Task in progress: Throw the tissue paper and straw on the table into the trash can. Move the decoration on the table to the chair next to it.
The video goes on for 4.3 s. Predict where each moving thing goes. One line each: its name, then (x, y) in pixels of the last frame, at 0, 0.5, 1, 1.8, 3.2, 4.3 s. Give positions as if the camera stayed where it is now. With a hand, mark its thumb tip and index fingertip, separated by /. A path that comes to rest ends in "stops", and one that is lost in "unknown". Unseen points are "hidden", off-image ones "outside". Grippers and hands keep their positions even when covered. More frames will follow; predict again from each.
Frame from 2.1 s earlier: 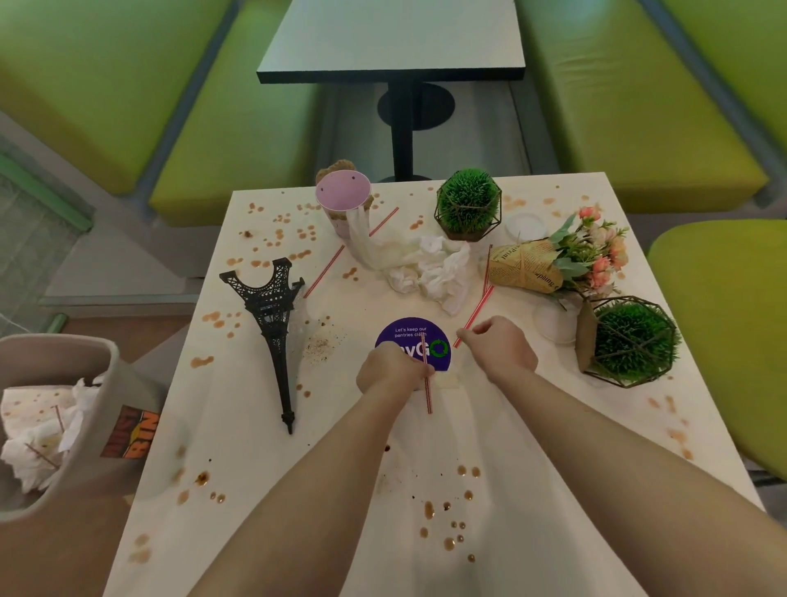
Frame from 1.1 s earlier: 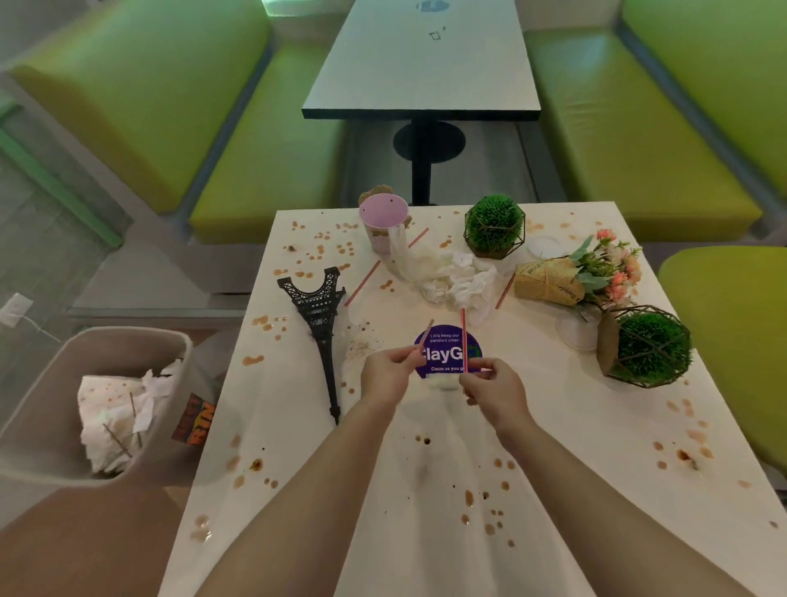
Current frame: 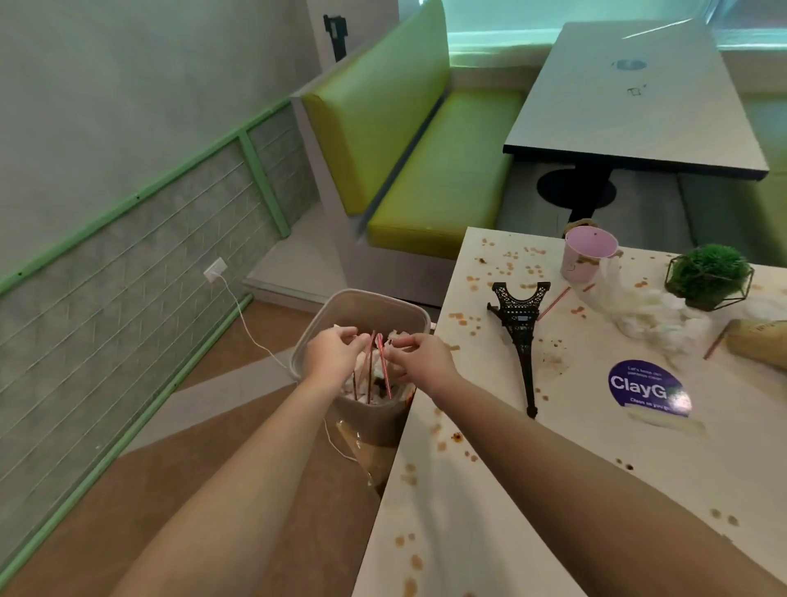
green plant in wire holder: outside outside outside outside (739, 405) (743, 420)
left hand: (366, 332)/(358, 328) (532, 330)/(524, 334) (751, 400)/(735, 403) outside (748, 375)/(686, 370) (745, 392)/(684, 393)
right hand: (384, 348)/(390, 343) (554, 347)/(548, 349) outside outside (777, 401)/(786, 393) outside

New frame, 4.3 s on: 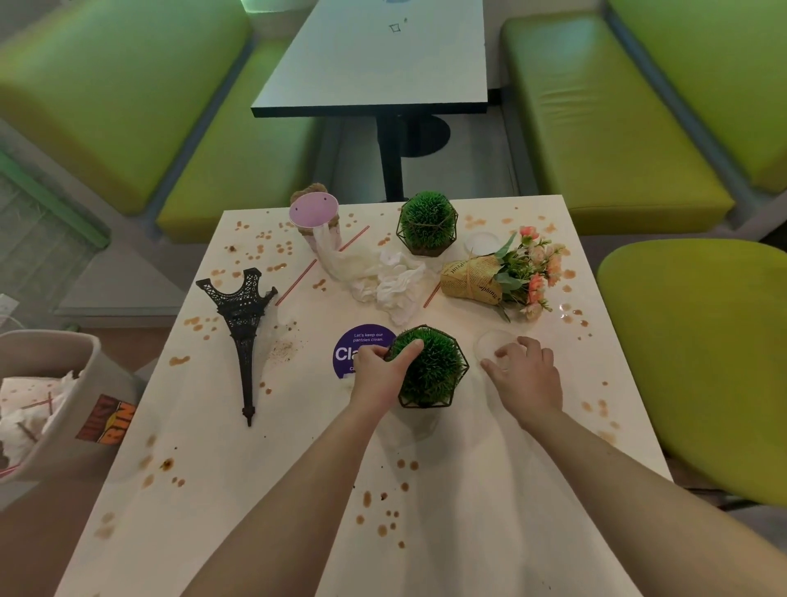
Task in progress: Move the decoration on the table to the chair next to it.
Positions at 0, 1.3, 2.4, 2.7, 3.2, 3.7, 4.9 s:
green plant in wire holder: (427, 367) (403, 372) stops
round translucent plastic lid: (498, 350) (363, 328) (146, 325) (87, 377) stops
long white tissue: (336, 256) (336, 256) (336, 256) (336, 256) (336, 256) (328, 250) (290, 307)
left hand: (419, 341)/(388, 351) (310, 318)/(320, 311) (55, 332)/(61, 325) (192, 295)/(202, 300) (292, 275)/(298, 278) (312, 257)/(313, 263) (298, 296)/(306, 293)
right hand: (486, 357)/(498, 354) (344, 325)/(361, 309) (145, 340)/(137, 331) (244, 309)/(239, 300) (342, 274)/(355, 250) (343, 256)/(349, 260) (324, 275)/(305, 269)

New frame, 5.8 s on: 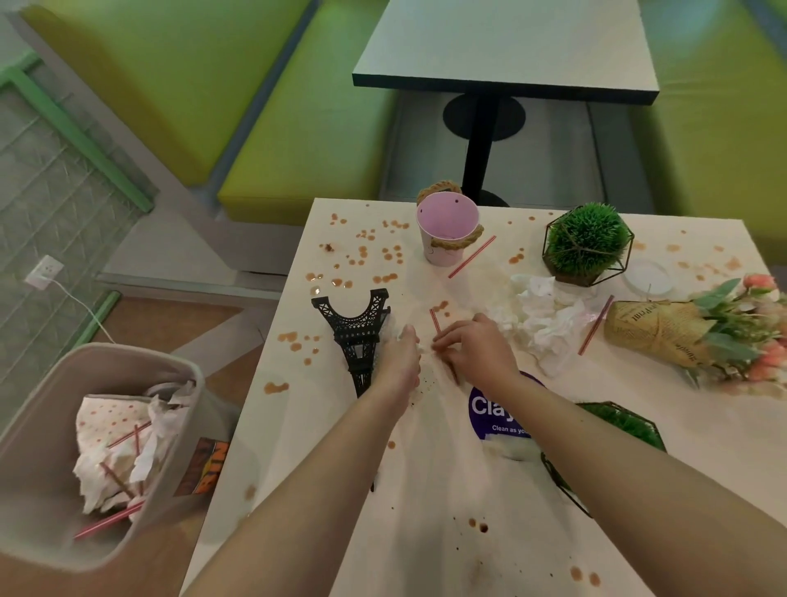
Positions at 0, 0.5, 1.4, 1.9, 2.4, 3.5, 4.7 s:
long white tissue: (391, 335) (391, 354) (138, 430) (89, 508) stops
thin red straw: (441, 338) (436, 354) (164, 396) hidden hidden hidden hidden
large crumpled white tissue: (550, 318) (550, 318) (550, 318) (550, 318) (550, 318) (543, 307) (479, 311)
left hand: (407, 328)/(406, 328) (410, 352)/(421, 363) (123, 411)/(121, 407) (77, 429)/(80, 411) (390, 348)/(389, 344) (517, 307)/(516, 320) (479, 305)/(473, 310)
right hand: (437, 348)/(434, 344) (448, 373)/(457, 382) (183, 431)/(184, 416) (154, 430)/(141, 417) (435, 372)/(419, 357) (574, 299)/(570, 306) (528, 309)/(509, 317)

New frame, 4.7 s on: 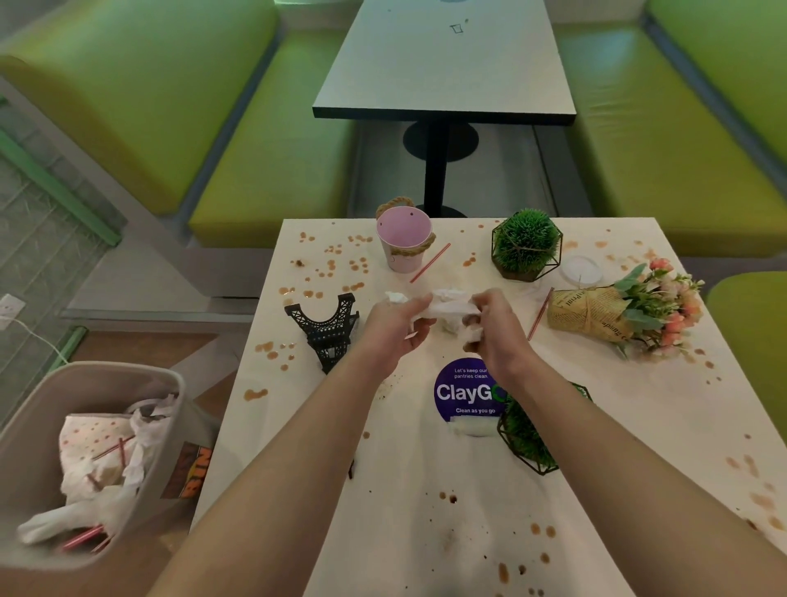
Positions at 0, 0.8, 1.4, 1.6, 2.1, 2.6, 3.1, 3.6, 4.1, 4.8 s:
large crumpled white tissue: (434, 305) (418, 339) (417, 352) (417, 351) (337, 354) (104, 447) (81, 453) (60, 471) stops
small crumpled white tissue: (455, 326) (446, 309) (455, 339) (465, 319) (393, 333) (185, 399) (139, 411) (133, 405) stops
left hand: (432, 298)/(428, 305) (423, 321)/(424, 326) (418, 314)/(422, 328) (421, 325)/(425, 331) (335, 342)/(333, 322) (88, 434)/(77, 419) (47, 463)/(46, 445) (196, 358)/(203, 362) (418, 317)/(414, 318) (430, 302)/(418, 284)
right hand: (473, 298)/(458, 307) (464, 304)/(449, 292) (457, 336)/(453, 330) (453, 327)/(468, 304) (377, 344)/(372, 334) (140, 418)/(139, 405) (110, 439)/(100, 408) (250, 362)/(237, 353) (475, 317)/(472, 319) (536, 329)/(530, 321)

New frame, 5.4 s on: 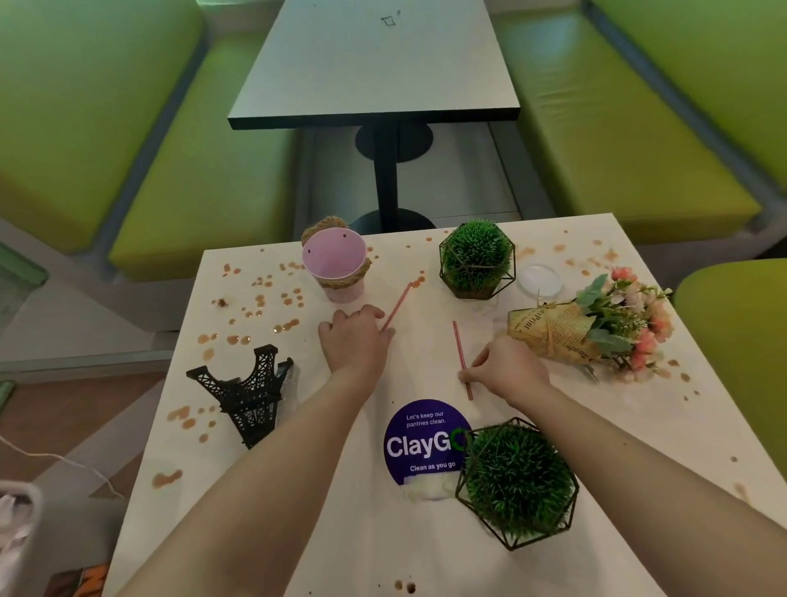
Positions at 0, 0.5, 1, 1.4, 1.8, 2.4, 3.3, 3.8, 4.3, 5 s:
thin red straw: (396, 306) (404, 328) (370, 337) (199, 342) outside hidden hidden hidden hidden hidden
thin red straw: (462, 359) (458, 361) (411, 338) (265, 374) (13, 493) hidden hidden hidden hidden hidden
left hand: (389, 323)/(377, 315) (398, 344)/(379, 348) (369, 363)/(368, 336) (171, 407)/(188, 380) outside outside (499, 354)/(486, 345) (540, 299)/(522, 294) (548, 296)/(527, 307) (543, 299)/(521, 300)
right hand: (460, 374)/(477, 375) (455, 367)/(486, 367) (404, 359)/(409, 343) (248, 418)/(251, 405) outside outside (573, 322)/(558, 319) (565, 253)/(556, 251) (522, 292)/(540, 256) (553, 267)/(553, 268)

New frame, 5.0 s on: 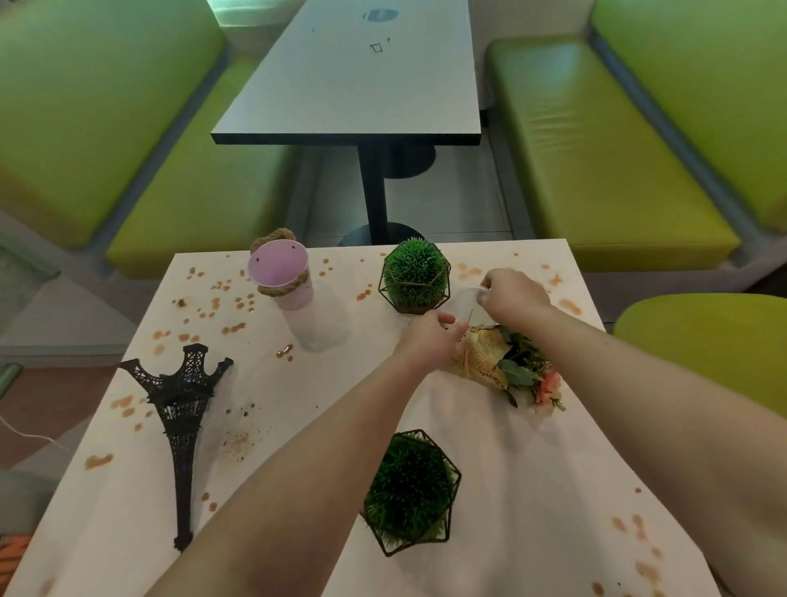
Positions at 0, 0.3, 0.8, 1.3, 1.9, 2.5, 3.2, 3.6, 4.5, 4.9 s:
green plant in wire holder: (411, 491) (411, 491) (411, 491) (411, 491) (411, 491) (411, 491) (403, 492) (432, 522) outside outside
round white plastic lid: (469, 306) (451, 286) (200, 363) outside outside outside outside hidden hidden hidden
left hand: (465, 317)/(451, 317) (440, 293)/(430, 295) (162, 375)/(158, 340) outside outside (180, 475)/(195, 465) (412, 489)/(372, 441) (441, 521)/(396, 471) outside/(766, 373) outside
right hand: (482, 287)/(486, 289) (467, 275)/(471, 274) (203, 358)/(227, 338) outside outside (236, 490)/(232, 479) (425, 495)/(454, 466) (473, 528)/(478, 502) outside outside

